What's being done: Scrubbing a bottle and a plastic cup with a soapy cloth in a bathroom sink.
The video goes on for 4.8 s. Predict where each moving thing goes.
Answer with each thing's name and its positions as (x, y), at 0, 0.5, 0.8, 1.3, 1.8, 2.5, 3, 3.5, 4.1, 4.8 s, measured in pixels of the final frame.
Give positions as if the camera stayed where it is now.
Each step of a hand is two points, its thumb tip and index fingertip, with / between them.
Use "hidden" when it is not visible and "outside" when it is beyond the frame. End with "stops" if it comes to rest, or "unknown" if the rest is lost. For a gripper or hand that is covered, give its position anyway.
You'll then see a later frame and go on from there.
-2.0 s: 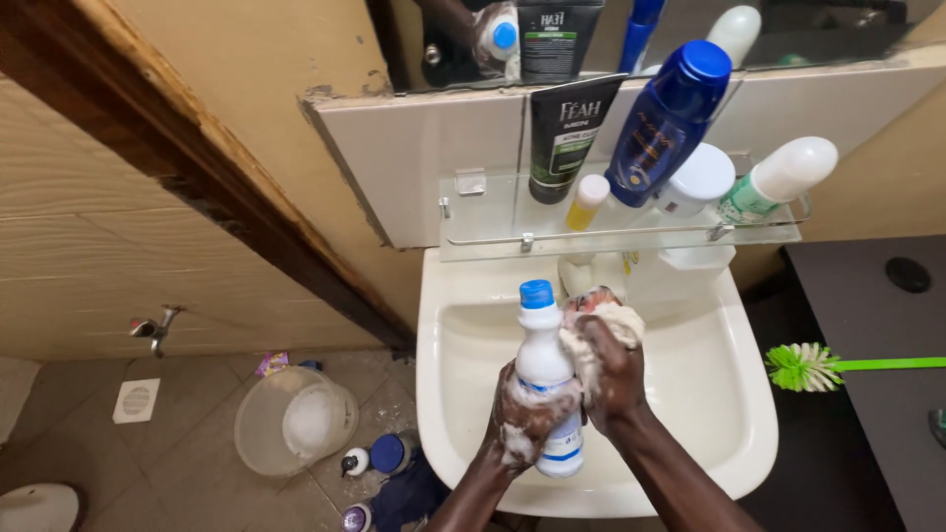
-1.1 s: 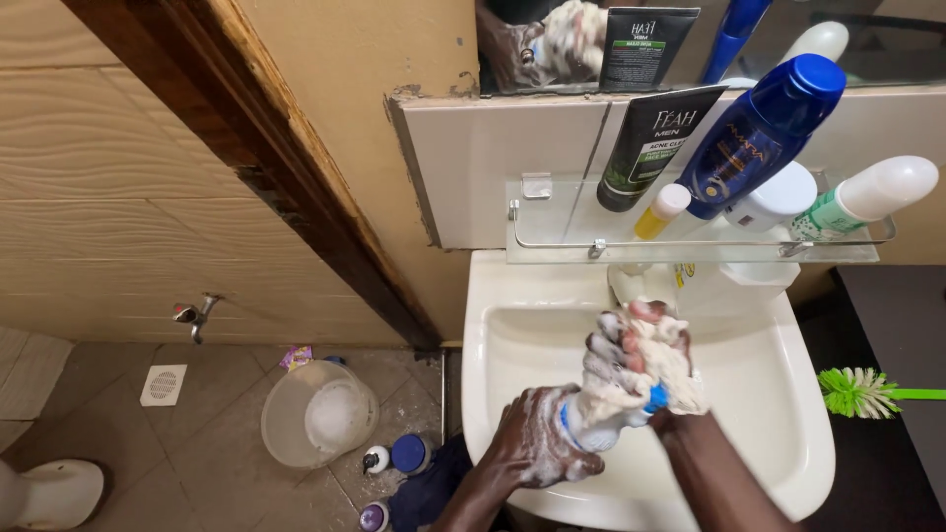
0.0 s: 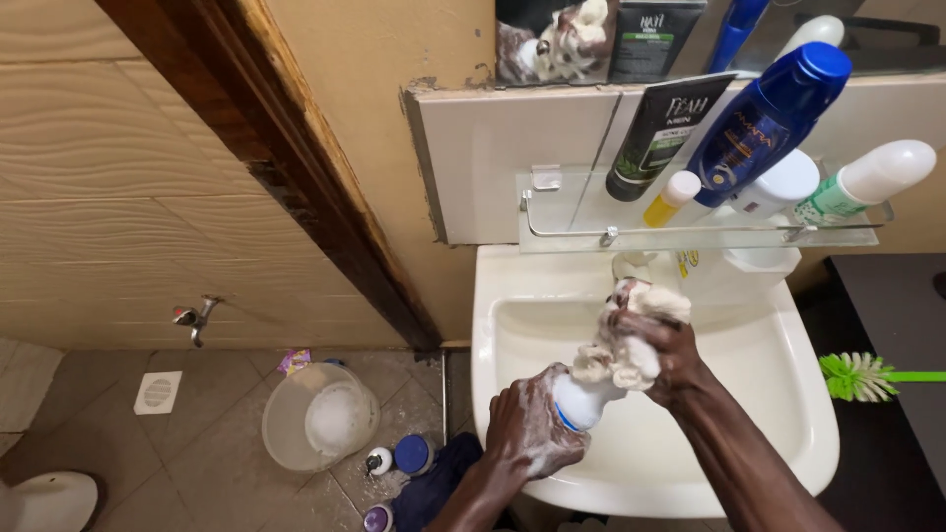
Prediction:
white bleach bottle with blue cap: (576, 402) (581, 388) (605, 393) (567, 332) (542, 323) (535, 347) (535, 339) (530, 343) (529, 341) (526, 352)
soapy cream cloth: (633, 337) (614, 375) (640, 334) (631, 384) (659, 376) (657, 371) (650, 383) (642, 387) (628, 380) (619, 403)
left hand: (593, 428)/(581, 378) (590, 370)/(578, 372) (604, 410)/(583, 363) (639, 358)/(598, 329) (598, 320)/(569, 304) (555, 317)/(536, 310) (543, 317)/(526, 313) (537, 322)/(523, 320) (554, 317)/(539, 320) (537, 332)/(515, 336)
right hand: (618, 317)/(617, 298) (588, 368)/(593, 343) (613, 326)/(616, 319) (628, 375)/(623, 343) (684, 358)/(678, 341) (637, 375)/(640, 355) (629, 391)/(638, 365) (616, 401)/(623, 371) (607, 380)/(617, 356) (597, 397)/(611, 376)

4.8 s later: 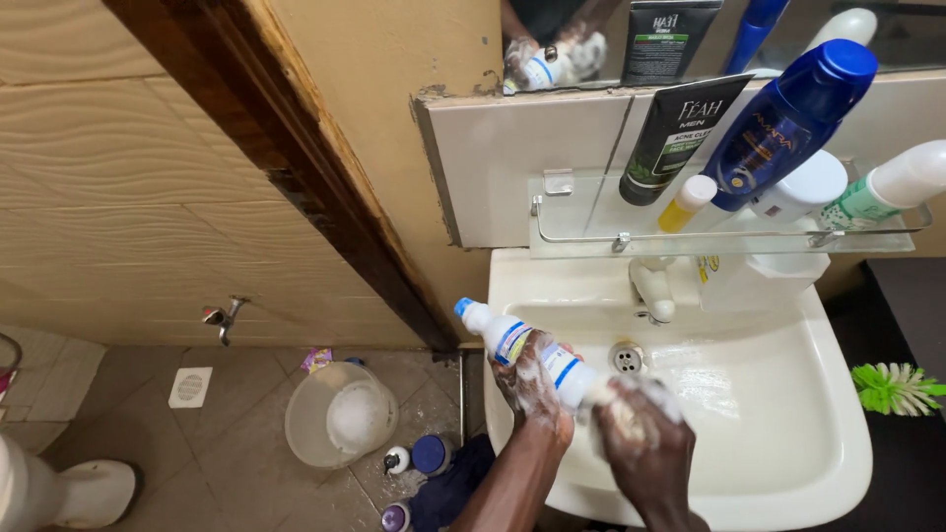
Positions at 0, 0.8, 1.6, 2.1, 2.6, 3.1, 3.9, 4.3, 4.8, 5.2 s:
white bleach bottle with blue cap: (529, 353) (516, 352) (574, 376) (589, 401) (596, 390) (569, 398) (569, 396) (595, 389) (617, 381) (645, 392)
soapy cream cloth: (625, 406) (579, 360) (638, 377) (663, 366) (605, 366) (610, 339) (616, 380) (611, 344) (645, 339) (659, 350)
left hand: (540, 333)/(519, 337) (517, 355)/(536, 343) (531, 359)/(548, 339) (585, 359)/(590, 360) (599, 358)/(589, 352) (609, 399)/(584, 369) (605, 380)/(596, 373) (586, 322)/(607, 336) (577, 326)/(609, 345) (597, 333)/(623, 342)
right hand: (602, 399)/(617, 378) (541, 357)/(543, 371) (608, 378)/(609, 399) (649, 368)/(653, 351) (591, 355)/(598, 353) (598, 337)/(606, 321) (614, 317)/(601, 289) (602, 361)/(597, 336) (625, 321)/(626, 319) (641, 331)/(649, 338)

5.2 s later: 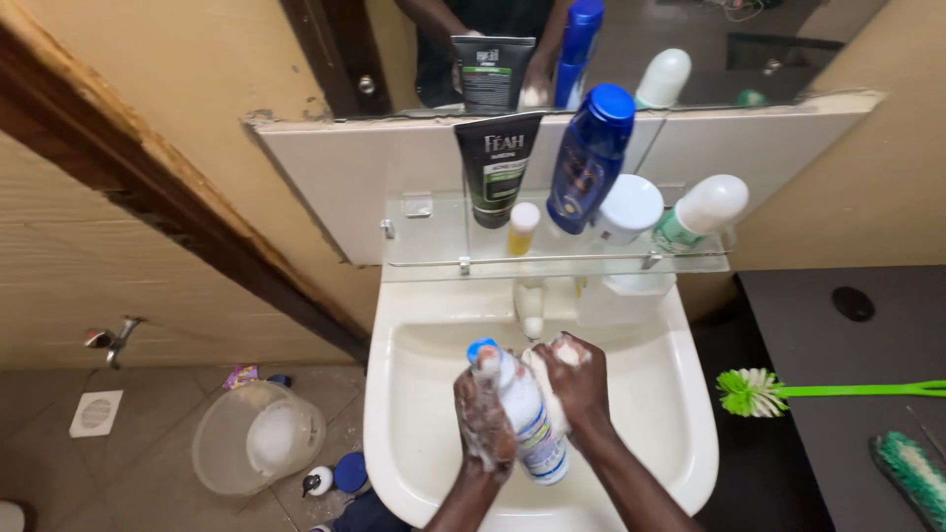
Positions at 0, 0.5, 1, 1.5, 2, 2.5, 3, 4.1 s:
white bleach bottle with blue cap: (523, 412) (513, 377) (538, 411) (488, 378) (513, 413) (484, 385) (483, 366) (480, 372)
soapy cream cloth: (554, 369) (555, 408) (560, 366) (521, 435) (539, 371) (521, 419) (547, 400) (529, 395)
left hand: (478, 357)/(510, 364) (530, 362)/(531, 354) (521, 374)/(535, 357) (459, 354)/(499, 353) (474, 383)/(523, 371) (473, 376)/(518, 372) (470, 333)/(502, 337) (492, 396)/(517, 387)
right hand: (538, 352)/(547, 358) (522, 422)/(532, 413) (531, 365)/(549, 359) (481, 451)/(500, 439) (519, 368)/(552, 348) (495, 424)/(514, 405) (525, 393)/(540, 404) (506, 390)/(507, 372)

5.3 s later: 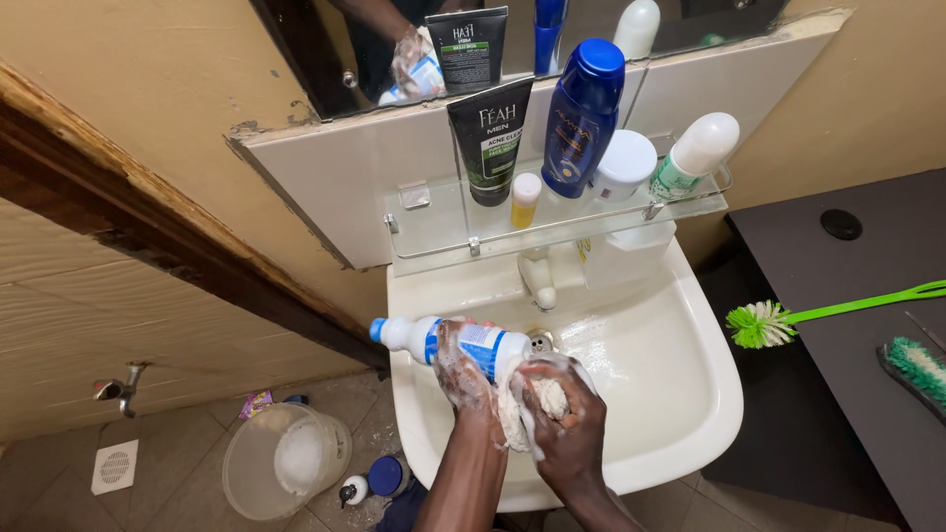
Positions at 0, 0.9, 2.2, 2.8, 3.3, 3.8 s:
white bleach bottle with blue cap: (458, 344) (464, 350) (467, 353) (477, 356) (380, 438) (365, 404)
soapy cream cloth: (532, 399) (550, 377) (629, 354) (598, 352) (395, 425) (369, 377)
left hand: (453, 326)/(450, 326) (432, 333)/(433, 334) (477, 329)/(484, 331) (469, 345)/(475, 341) (371, 421)/(354, 408) (345, 484)/(318, 463)
right hand: (519, 389)/(521, 373) (527, 368)/(535, 351) (615, 335)/(613, 329) (582, 338)/(591, 342) (361, 480)/(353, 426) (353, 417)/(354, 394)

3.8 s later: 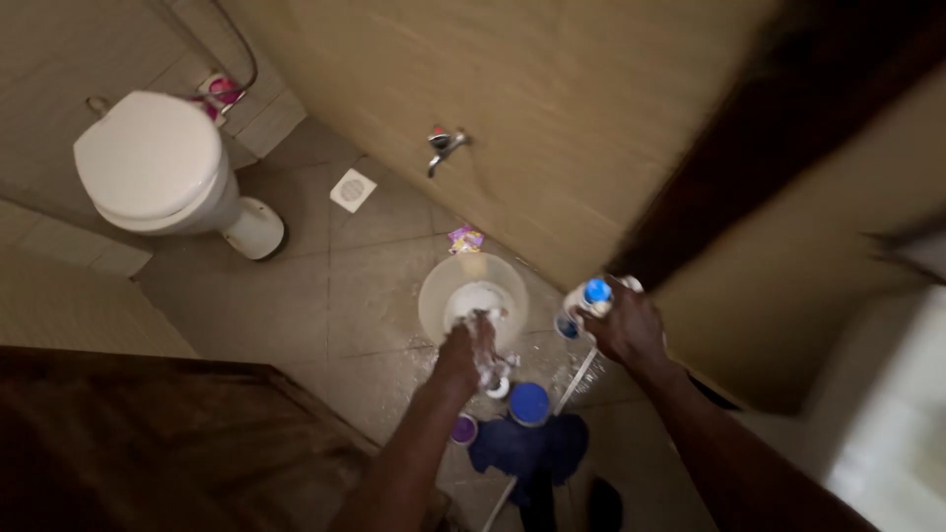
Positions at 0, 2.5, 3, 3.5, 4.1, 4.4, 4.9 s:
white bleach bottle with blue cap: (585, 306) (547, 240) stops
soapy cream cloth: (625, 290) (506, 278) (530, 177) outside hidden hidden hidden
small white-topped bottle with black pump: (497, 384) hidden hidden hidden (459, 314) stops
right hand: (577, 313)/(591, 290) (503, 291)/(498, 285) (517, 138)/(518, 150) outside unknown

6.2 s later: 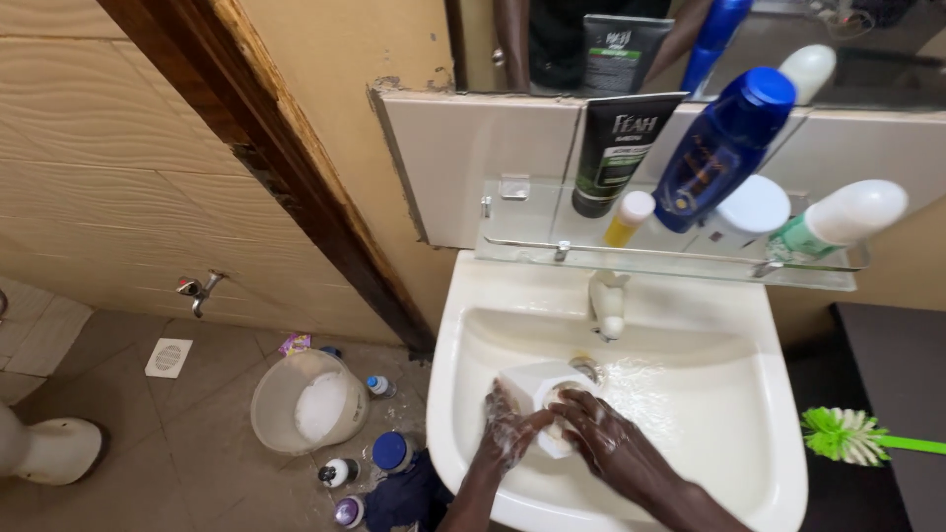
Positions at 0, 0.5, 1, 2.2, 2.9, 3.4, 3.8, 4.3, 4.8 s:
soapy cream cloth: (563, 402) hidden hidden (596, 356) (613, 443) (638, 388) (591, 354) (588, 351) (557, 372)
white plastic cup: (547, 405) (565, 413) (576, 410) (592, 396) (586, 387) (589, 393) (584, 389) (587, 391) (577, 402)
left hand: (558, 412)/(494, 382) (559, 418)/(506, 384) (574, 416)/(517, 375) (568, 399)/(561, 364) (561, 380)/(564, 356) (630, 440)/(606, 410) (609, 430)/(607, 426) (609, 428)/(555, 371) (610, 444)/(568, 375)
right hand: (565, 439)/(555, 409) (559, 421)/(560, 423) (563, 428)/(564, 430) (613, 368)/(607, 350) (632, 409)/(640, 400) (630, 392)/(638, 378) (592, 360)/(593, 353) (596, 360)/(590, 351) (570, 374)/(561, 362)

